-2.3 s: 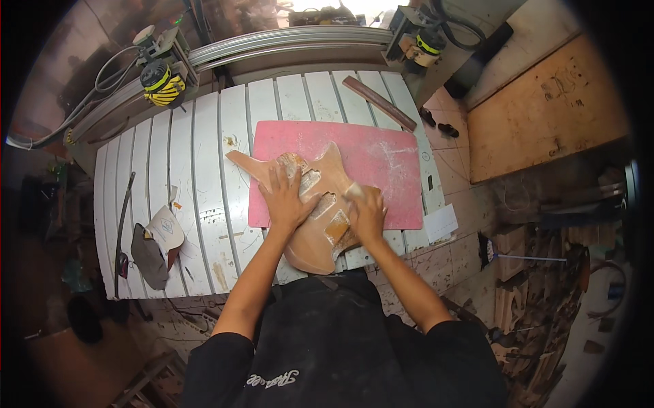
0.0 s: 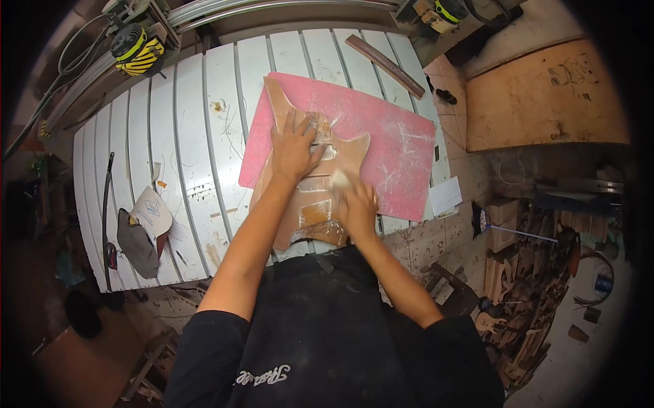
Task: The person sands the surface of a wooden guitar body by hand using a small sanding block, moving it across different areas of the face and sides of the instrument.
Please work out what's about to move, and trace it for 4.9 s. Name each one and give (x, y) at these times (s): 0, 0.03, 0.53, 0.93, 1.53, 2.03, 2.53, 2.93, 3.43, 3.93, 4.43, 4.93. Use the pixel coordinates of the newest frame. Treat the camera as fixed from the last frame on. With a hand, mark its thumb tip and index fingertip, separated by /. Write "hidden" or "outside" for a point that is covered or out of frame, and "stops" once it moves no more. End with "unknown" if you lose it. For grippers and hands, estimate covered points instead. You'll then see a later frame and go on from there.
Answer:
wooden guitar body: (310, 182) (310, 181) (311, 181) (312, 180) (305, 167) (302, 175) (309, 174) (307, 172) (305, 149) stops
small sanding block with sandpaper: (341, 183) (344, 195) (341, 208) (342, 208) (283, 225) (291, 348) (404, 156) (406, 166) (368, 206) (353, 183) (349, 193) (323, 201)
pink mat: (339, 146) (339, 146) (339, 146) (339, 146) (339, 146) (339, 146) (339, 146) (344, 147) (311, 160) (309, 159) (303, 158) (303, 155)
left hand: (324, 146)/(315, 134) (324, 146)/(315, 134) (324, 145)/(315, 133) (324, 146)/(316, 132) (361, 217)/(364, 183) (339, 212)/(328, 171) (319, 225)/(315, 187) (315, 220)/(312, 189) (315, 193)/(307, 162) (313, 163)/(296, 134) (299, 145)/(278, 109) (315, 152)/(288, 106)
right hand: (341, 195)/(337, 189) (341, 207)/(338, 201) (342, 213)/(338, 206) (343, 212)/(339, 206) (309, 239)/(300, 228) (286, 393)/(295, 383) (398, 157)/(405, 155) (399, 171)/(408, 174) (366, 205)/(375, 206) (354, 196)/(356, 179) (349, 204)/(351, 190) (326, 209)/(317, 200)

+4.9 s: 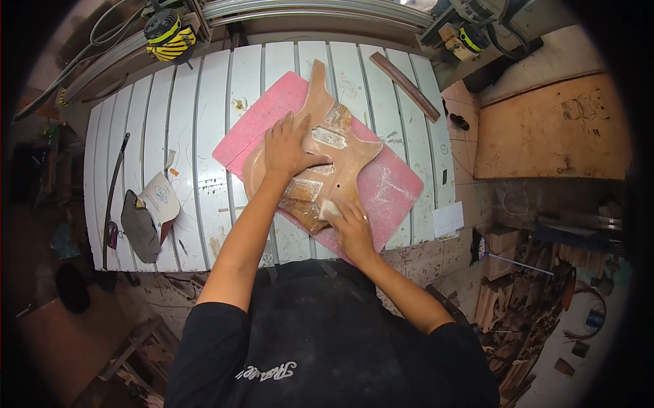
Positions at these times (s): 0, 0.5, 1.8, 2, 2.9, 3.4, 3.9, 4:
small sanding block with sandpaper: (330, 210) (321, 198) (326, 211) (322, 205) (316, 198) (327, 213) (319, 200) (319, 200)

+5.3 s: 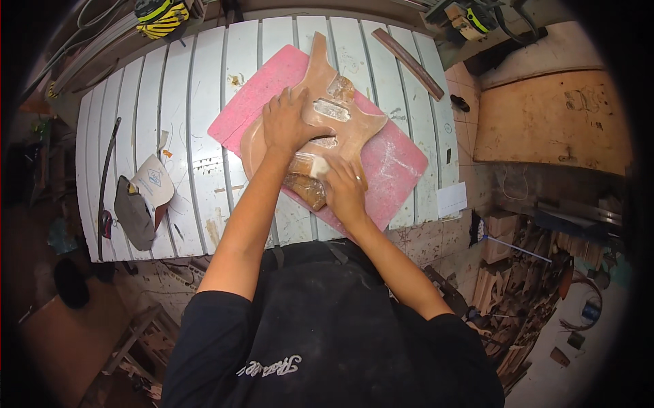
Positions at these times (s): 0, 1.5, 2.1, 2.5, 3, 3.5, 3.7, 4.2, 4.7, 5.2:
wooden guitar body: (317, 135) (314, 137) (316, 136) (314, 135) (318, 136) (317, 137) (317, 151) (318, 162) stops
small sanding block with sandpaper: (320, 168) (324, 180) (319, 166) (320, 168) (331, 184) (376, 191) (380, 179) (388, 153) (385, 157) (375, 183)
pink mat: (318, 140) (318, 140) (318, 140) (318, 140) (318, 140) (320, 146) (324, 150) stops
left hand: (331, 134)/(305, 88) (330, 136)/(302, 91) (328, 137)/(300, 91) (329, 135)/(300, 90) (331, 135)/(301, 92) (305, 136)/(278, 109) (301, 160)/(271, 130) (319, 165)/(300, 137) (354, 158)/(342, 123) (356, 159)/(345, 124)
right hand: (327, 186)/(326, 182) (332, 194)/(330, 189) (327, 184)/(327, 179) (327, 185)/(328, 180) (331, 192)/(331, 186) (374, 183)/(377, 178) (382, 171)/(386, 168) (383, 164)/(385, 151) (380, 174)/(380, 164) (374, 189)/(374, 182)

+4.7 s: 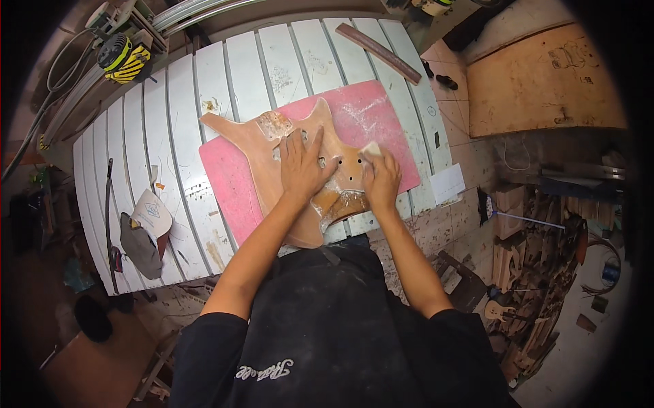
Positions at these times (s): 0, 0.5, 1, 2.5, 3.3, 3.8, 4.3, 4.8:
small sanding block with sandpaper: (371, 153) (365, 180) (378, 152) (368, 148) (363, 171) (347, 145) (346, 151) (357, 168)
left hand: (338, 160)/(320, 127) (340, 161)/(323, 127) (338, 161)/(321, 126) (330, 147)/(301, 118) (327, 140)/(298, 116) (322, 136)/(299, 115) (321, 137)/(300, 115) (324, 135)/(305, 113)
right hand: (368, 171)/(366, 161) (364, 187)/(363, 180) (371, 167)/(372, 158) (368, 167)/(367, 161) (366, 178)/(363, 171) (354, 158)/(350, 152) (354, 167)/(352, 162) (363, 177)/(361, 174)

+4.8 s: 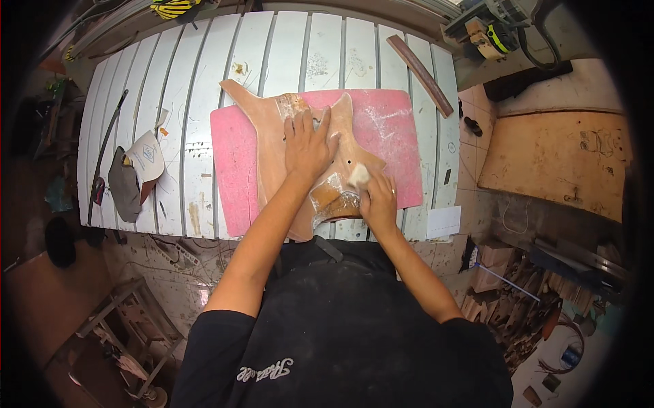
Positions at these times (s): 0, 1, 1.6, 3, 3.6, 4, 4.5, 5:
small sanding block with sandpaper: (360, 177) (364, 175) (358, 148) (418, 163) (407, 167) (358, 194) (343, 211) (372, 222)
left hand: (337, 134)/(327, 107) (336, 134)/(325, 108) (335, 132)/(325, 106) (383, 230)/(393, 192) (380, 218)/(386, 197) (343, 186)/(340, 172) (332, 202)/(326, 189) (351, 213)/(350, 198)
right hand: (362, 188)/(362, 184) (363, 175)/(363, 166) (361, 165)/(360, 160) (417, 156)/(420, 153) (420, 160)/(415, 155) (373, 172)/(346, 172) (539, 208)/(526, 206) (476, 241)/(472, 244)

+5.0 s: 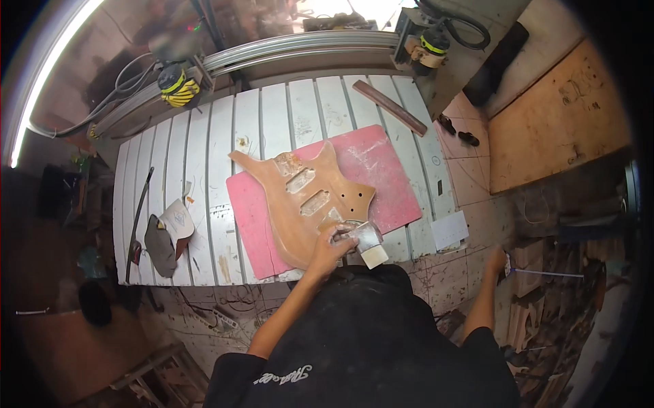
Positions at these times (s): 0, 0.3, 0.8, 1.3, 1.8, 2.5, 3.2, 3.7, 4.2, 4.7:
wooden guitar body: (311, 203) (311, 203) (311, 203) (305, 204) (290, 204) stops
small sanding block with sandpaper: (369, 245) (364, 243) (347, 247) (369, 189) (346, 221) (341, 204) (337, 200) (352, 216) (335, 197) (337, 196)
pink mat: (322, 199) (322, 199) (322, 199) (316, 197) (306, 205) (302, 200) stops
left hand: (348, 241)/(345, 229) (348, 238)/(344, 227) (332, 241)/(325, 226) (305, 222)/(276, 199) (282, 189)/(262, 171) (285, 185)/(261, 167) stops
right hand: (485, 240)/(483, 245) (373, 222)/(358, 227) (353, 220)/(333, 224) (369, 181)/(366, 181) (350, 228)/(348, 211) (341, 220)/(332, 209) (338, 217)/(330, 208) (348, 226)/(341, 218) (336, 210)/(332, 206) (341, 211)/(338, 206)

